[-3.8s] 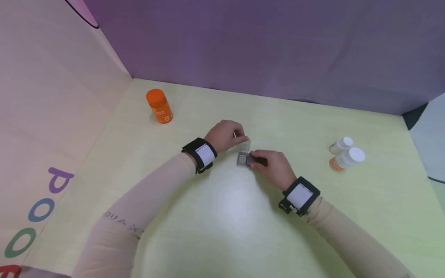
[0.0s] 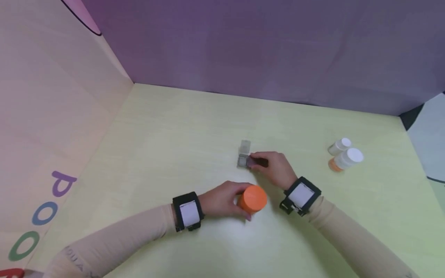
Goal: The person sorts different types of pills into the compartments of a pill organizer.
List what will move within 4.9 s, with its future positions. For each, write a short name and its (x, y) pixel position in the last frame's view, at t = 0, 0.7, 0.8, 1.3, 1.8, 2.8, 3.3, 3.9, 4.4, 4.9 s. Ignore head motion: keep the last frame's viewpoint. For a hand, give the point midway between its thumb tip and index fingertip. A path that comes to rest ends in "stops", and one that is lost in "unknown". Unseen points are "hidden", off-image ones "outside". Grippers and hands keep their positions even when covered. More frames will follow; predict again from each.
right hand: (252, 161) (260, 153) (265, 154) (261, 189) (254, 195) (256, 197) (258, 191) (258, 189) (258, 192) (260, 187)

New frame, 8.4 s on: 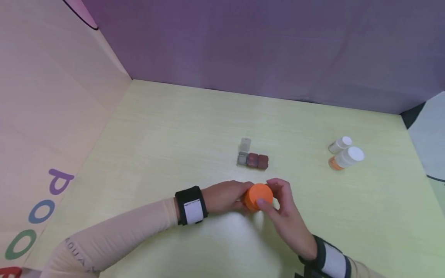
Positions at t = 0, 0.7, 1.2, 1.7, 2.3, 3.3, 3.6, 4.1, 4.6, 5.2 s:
orange bottle cap: (261, 195) (261, 196) (261, 195) (261, 196) (261, 195) (261, 196) (261, 195) (268, 192) (293, 189) (298, 207)
right hand: (262, 188) (260, 192) (260, 191) (259, 194) (257, 197) (258, 196) (257, 197) (265, 191) (287, 186) (295, 209)

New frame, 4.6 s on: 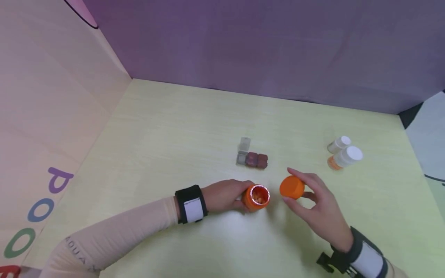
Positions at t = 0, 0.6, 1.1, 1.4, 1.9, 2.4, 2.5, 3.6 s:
orange bottle cap: (292, 188) (297, 206) (295, 210) stops
left hand: (255, 202) (255, 203) (254, 203) (253, 204) (254, 204) (254, 204) (253, 204) (241, 159)
right hand: (286, 185) (294, 208) (290, 212) (286, 201) (260, 200) (257, 201) stops

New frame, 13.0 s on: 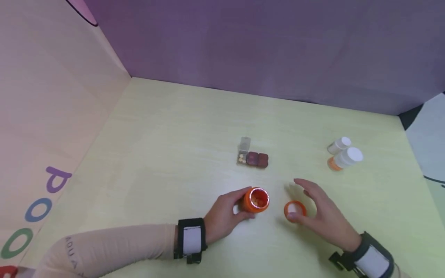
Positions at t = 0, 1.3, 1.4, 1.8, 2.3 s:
orange bottle cap: (295, 211) (292, 196) (292, 195) (283, 198) (270, 198)
right hand: (290, 199) (290, 196) (290, 194) (280, 196) (269, 198)

